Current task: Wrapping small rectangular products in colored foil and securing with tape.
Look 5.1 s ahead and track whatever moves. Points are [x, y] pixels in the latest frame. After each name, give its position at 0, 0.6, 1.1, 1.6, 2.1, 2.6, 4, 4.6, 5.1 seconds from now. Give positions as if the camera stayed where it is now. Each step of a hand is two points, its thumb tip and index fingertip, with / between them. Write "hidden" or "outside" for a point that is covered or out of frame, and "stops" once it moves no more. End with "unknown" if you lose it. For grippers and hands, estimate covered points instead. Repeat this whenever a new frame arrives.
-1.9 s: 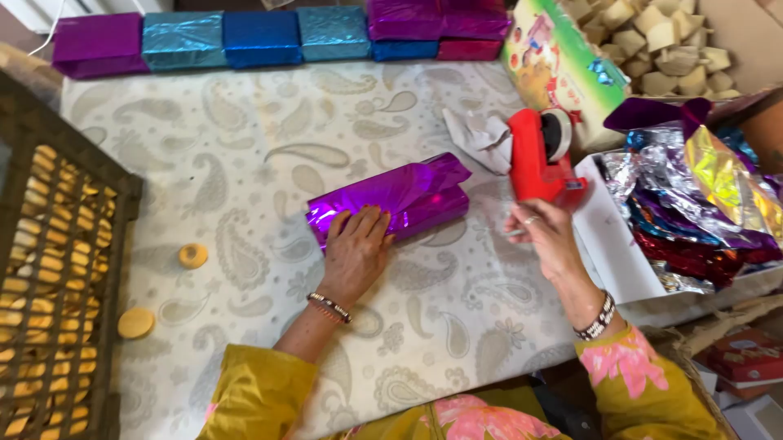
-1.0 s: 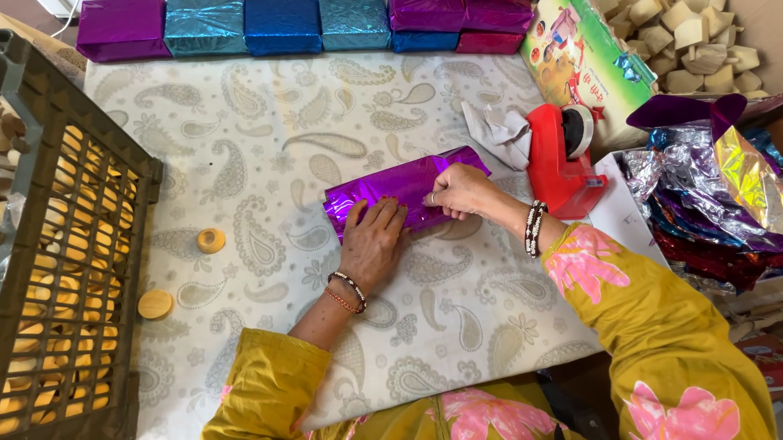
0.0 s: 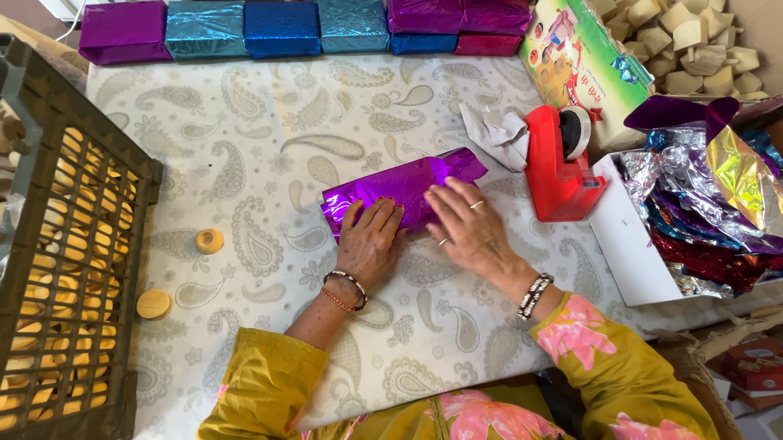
red tape dispenser: [562, 161] [562, 161] [562, 161] [562, 161] [562, 161] [560, 159] [542, 147] stops
right hand: [429, 220]/[433, 191] [430, 225]/[419, 198] [480, 206]/[478, 187] [609, 181]/[608, 177] [569, 204]/[609, 184] [551, 195]/[591, 185] [572, 147]/[568, 147] [577, 173]/[586, 163] [580, 179]/[582, 176]

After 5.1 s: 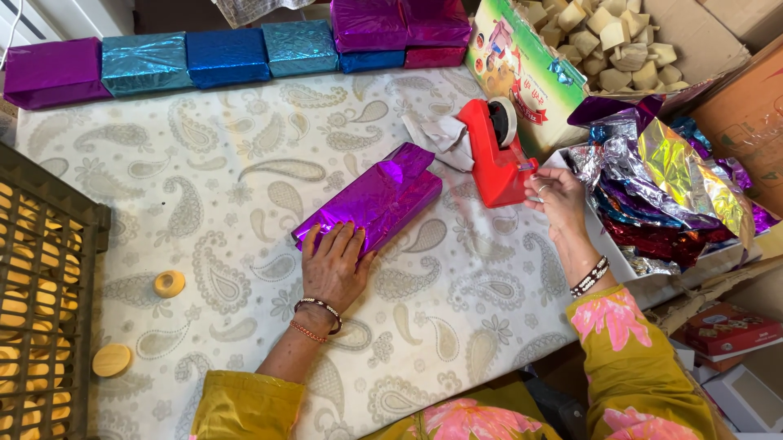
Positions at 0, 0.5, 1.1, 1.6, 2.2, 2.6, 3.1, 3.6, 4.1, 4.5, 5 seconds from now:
left hand: [371, 254]/[359, 229] [367, 256]/[361, 229] [366, 257]/[353, 228] [371, 256]/[356, 228] [370, 257]/[353, 228] [370, 256]/[354, 226] [370, 259]/[356, 226] [372, 257]/[356, 228] [377, 256]/[355, 217] [349, 250]/[346, 222] [383, 245]/[375, 211]
right hand: [534, 178]/[536, 175] [531, 173]/[529, 180] [529, 174]/[526, 181] [532, 179]/[530, 185] [395, 216]/[395, 221] [367, 226]/[372, 229] [365, 230]/[380, 232] [382, 238]/[402, 242] [429, 202]/[436, 199] [437, 210]/[408, 186] [437, 227]/[415, 204]

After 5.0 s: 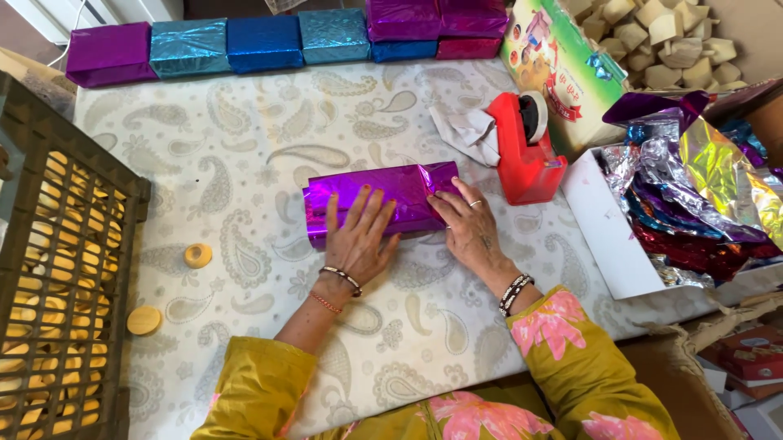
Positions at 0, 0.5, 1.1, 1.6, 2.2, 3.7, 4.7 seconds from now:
left hand: [396, 235]/[390, 201] [419, 228]/[422, 199] [424, 234]/[422, 200] [421, 230]/[417, 196] [417, 228]/[416, 198] stops
right hand: [452, 222]/[431, 197] [455, 218]/[436, 193] [478, 194]/[469, 171] [457, 218]/[433, 197] [558, 158]/[561, 146] [562, 163]/[566, 156] [558, 166]/[553, 173]

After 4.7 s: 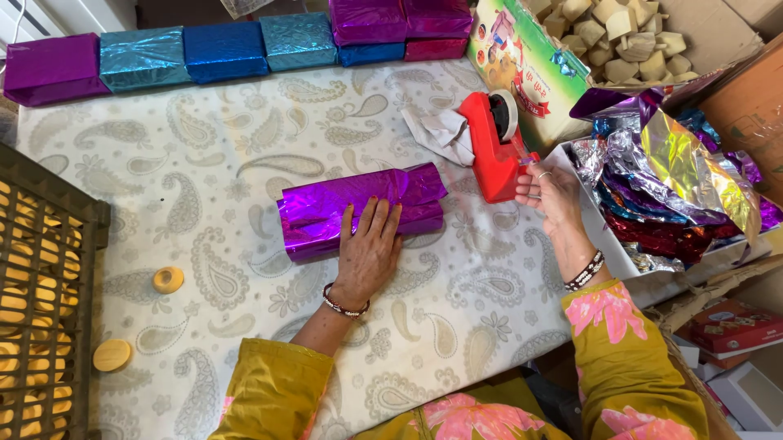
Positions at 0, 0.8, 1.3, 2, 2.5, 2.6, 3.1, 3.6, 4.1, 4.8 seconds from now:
left hand: [398, 239]/[396, 203] [398, 235]/[389, 205] [400, 235]/[392, 205] [400, 236]/[393, 206] [400, 236]/[394, 205] [400, 236]/[394, 205] [400, 235]/[394, 205] [407, 238]/[397, 199] [403, 239]/[400, 204] [371, 252]/[352, 177]
right hand: [533, 164]/[529, 171] [529, 165]/[526, 173] [509, 180]/[505, 180] [416, 195]/[416, 203] [415, 203]/[418, 213] [415, 205]/[419, 214] [416, 206]/[421, 213] [446, 174]/[445, 179] [445, 181]/[445, 184] [449, 179]/[450, 183]

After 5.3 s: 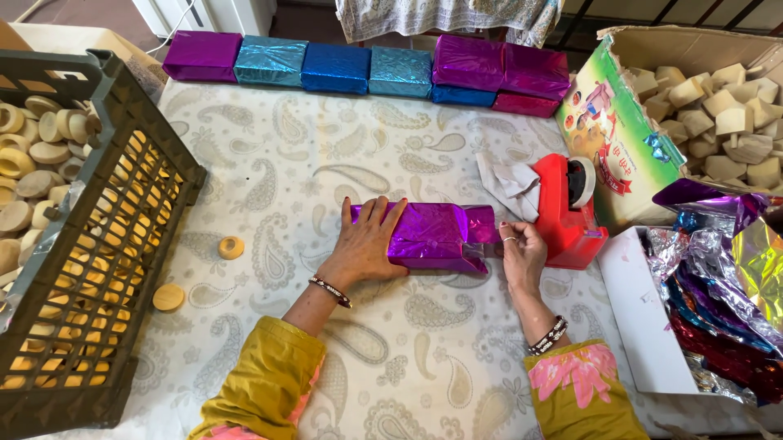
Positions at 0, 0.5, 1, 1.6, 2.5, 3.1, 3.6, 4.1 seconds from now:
box wrapped in purple foil: [421, 236] [420, 236] [416, 206] [451, 215] [487, 223] [444, 257] [455, 237] [457, 236]
left hand: [404, 275]/[402, 199] [412, 274]/[403, 197] [422, 249]/[392, 180] [449, 259]/[424, 204] [431, 250]/[405, 200] [431, 258]/[404, 201] [422, 257]/[405, 210] [421, 253]/[407, 225]
right hand: [503, 224]/[502, 229] [504, 225]/[503, 229] [529, 222]/[519, 226] [467, 242]/[464, 227] [482, 251]/[504, 227] [452, 276]/[471, 237] [463, 263]/[482, 245] [462, 260]/[481, 228]

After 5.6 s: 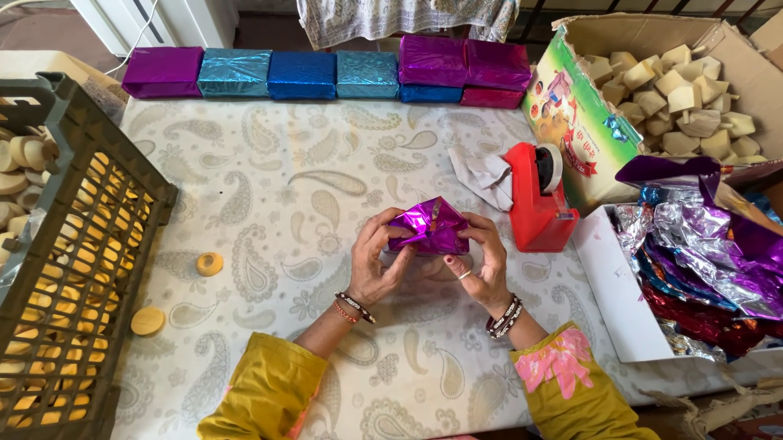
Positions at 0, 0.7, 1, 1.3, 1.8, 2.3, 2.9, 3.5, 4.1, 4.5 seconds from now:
left hand: [409, 247]/[406, 233] [412, 226]/[393, 195] [412, 218]/[394, 190] [416, 218]/[407, 206] [413, 238]/[413, 221] [418, 235]/[415, 224] [419, 234]/[417, 227] [423, 235]/[407, 184] [411, 238]/[405, 198] [424, 236]/[426, 226]
right hand: [446, 255]/[461, 231] [449, 230]/[452, 214] [445, 222]/[446, 213] [448, 227]/[451, 204] [453, 241]/[443, 210] [444, 243]/[439, 201] [440, 228]/[438, 213] [438, 230]/[459, 195] stops

